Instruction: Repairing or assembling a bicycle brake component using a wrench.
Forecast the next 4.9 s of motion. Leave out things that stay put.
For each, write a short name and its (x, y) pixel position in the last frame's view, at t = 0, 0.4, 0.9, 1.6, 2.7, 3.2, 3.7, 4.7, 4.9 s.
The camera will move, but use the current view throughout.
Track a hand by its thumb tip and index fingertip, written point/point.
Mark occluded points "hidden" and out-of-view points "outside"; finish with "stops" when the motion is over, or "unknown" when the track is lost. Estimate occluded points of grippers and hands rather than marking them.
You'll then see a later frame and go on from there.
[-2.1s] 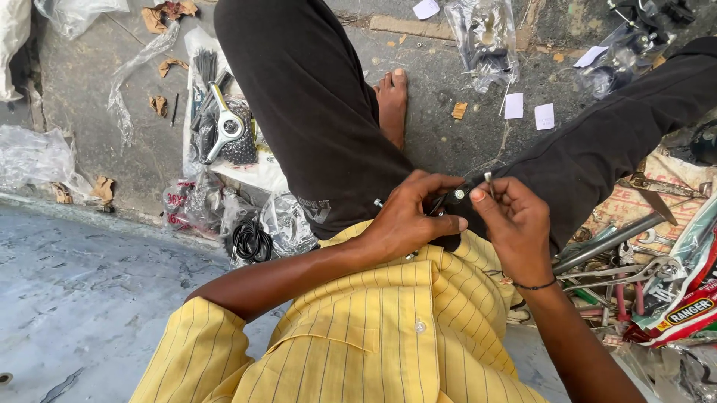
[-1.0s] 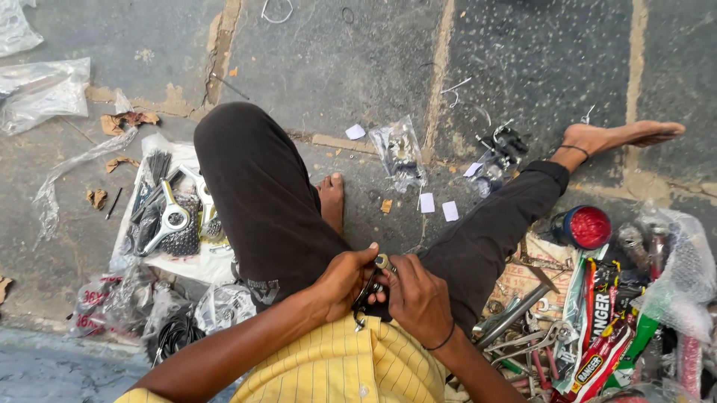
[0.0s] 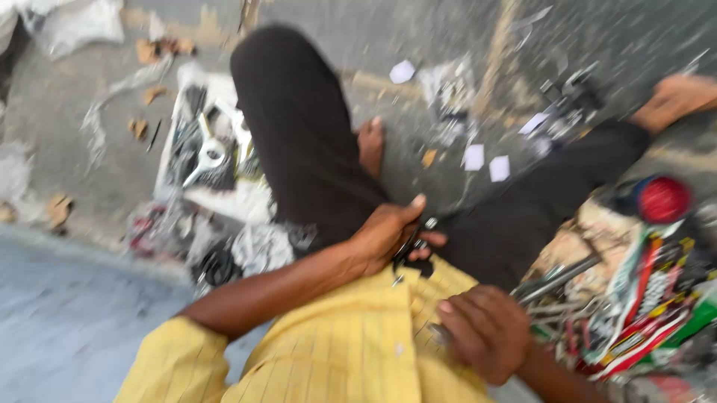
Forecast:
black bicycle brake caliper: (413, 243) (408, 247) (416, 246) (413, 247) (413, 250) (418, 251) (418, 255) (423, 262) (422, 262)
small steel open-ended wrench: (446, 336) (462, 242) (456, 235) (450, 245) (449, 245) (466, 225) (452, 268) (464, 259) (456, 252)
left hand: (416, 200)/(421, 231) (416, 203)/(429, 235) (416, 226)/(432, 231) (416, 200)/(429, 241) (418, 202)/(426, 243) (420, 207)/(435, 246) (421, 210)/(436, 248) (434, 219)/(446, 258) (434, 219)/(441, 262)
right hand: (436, 267)/(439, 251) (447, 236)/(453, 225) (439, 231)/(446, 227) (434, 239)/(438, 234) (430, 238)/(439, 231) (468, 234)/(454, 223) (458, 265)/(455, 259) (475, 264)/(472, 255) (472, 259)/(460, 247)

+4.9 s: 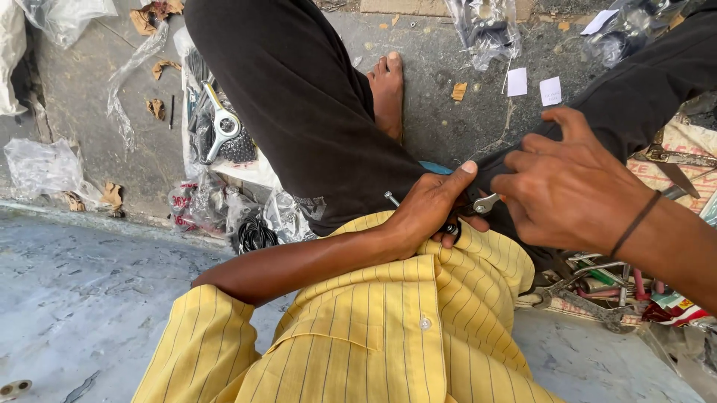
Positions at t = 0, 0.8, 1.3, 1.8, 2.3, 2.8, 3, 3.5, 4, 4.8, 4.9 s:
black bicycle brake caliper: (457, 213) (455, 205) (455, 204) (458, 202) (461, 213) (448, 214) (410, 196) (415, 208) (449, 197) (413, 213) (410, 212)
small steel open-ended wrench: (499, 197) (497, 195) (514, 209) (502, 209) (499, 207) (530, 201) (497, 201) (443, 224) (471, 209) (431, 184) (425, 181)
left hand: (471, 162)/(480, 210) (460, 154)/(475, 200) (463, 150)/(473, 196) (465, 155)/(473, 203) (480, 166)/(479, 215) (450, 151)/(466, 202) (388, 125)/(420, 183) (415, 162)/(428, 170) (459, 162)/(463, 194) (435, 157)/(452, 170) (432, 151)/(442, 171)
right hand: (519, 205)/(505, 190) (504, 189)/(512, 186) (497, 200)/(502, 199) (473, 211)/(479, 209) (493, 211)/(509, 200) (500, 202)/(513, 194) (486, 187)/(472, 183) (440, 218)/(443, 218) (473, 211)/(461, 219) (438, 207)/(452, 185) (434, 211)/(449, 175)

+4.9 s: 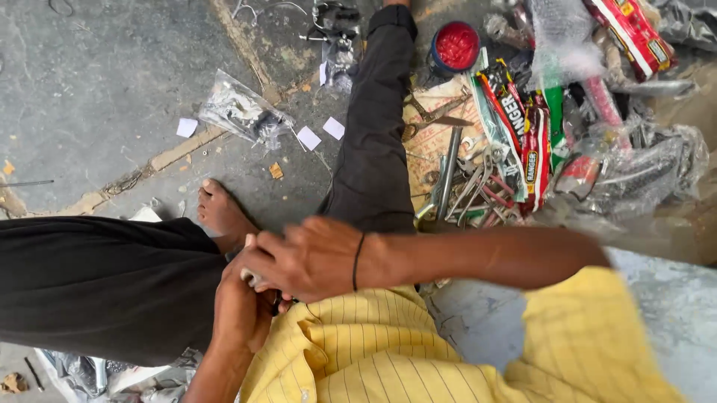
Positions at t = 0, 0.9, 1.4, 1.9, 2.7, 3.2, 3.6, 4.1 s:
black bicycle brake caliper: (276, 300) (260, 265) (267, 264) (285, 267) (278, 267) (282, 270) (284, 267) (289, 269)
small steel open-ended wrench: (253, 276) (258, 246) (273, 251) (308, 240) (321, 180) (281, 214) (318, 211) (283, 219)
left hand: (252, 245)/(273, 250) (268, 260)/(264, 236) (260, 249)/(269, 233) (241, 238)/(285, 245) (240, 249)/(288, 235) (249, 249)/(298, 254) (247, 249)/(292, 234) (255, 245)/(297, 251)
right hand: (281, 289)/(266, 257) (264, 248)/(255, 232) (278, 248)/(263, 238) (289, 247)/(278, 232) (319, 199)/(324, 188) (302, 233)/(283, 235) (324, 216)/(318, 213) (302, 231)/(282, 237)

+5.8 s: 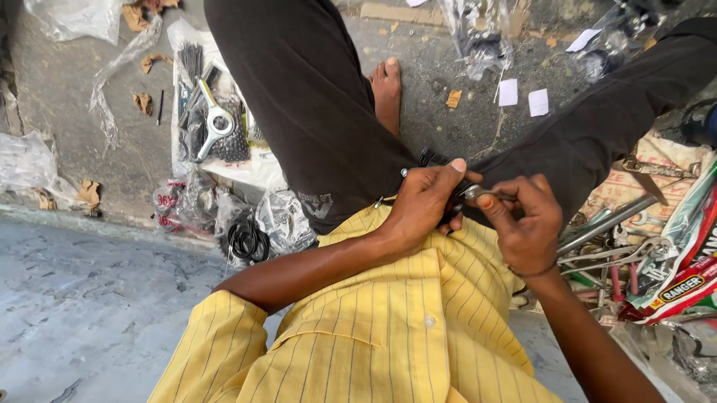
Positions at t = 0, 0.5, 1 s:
black bicycle brake caliper: (454, 195) outside hidden
left hand: (458, 162)/(479, 185) outside (232, 200)/(224, 189)
right hand: (478, 205)/(495, 201) outside (570, 1)/outside

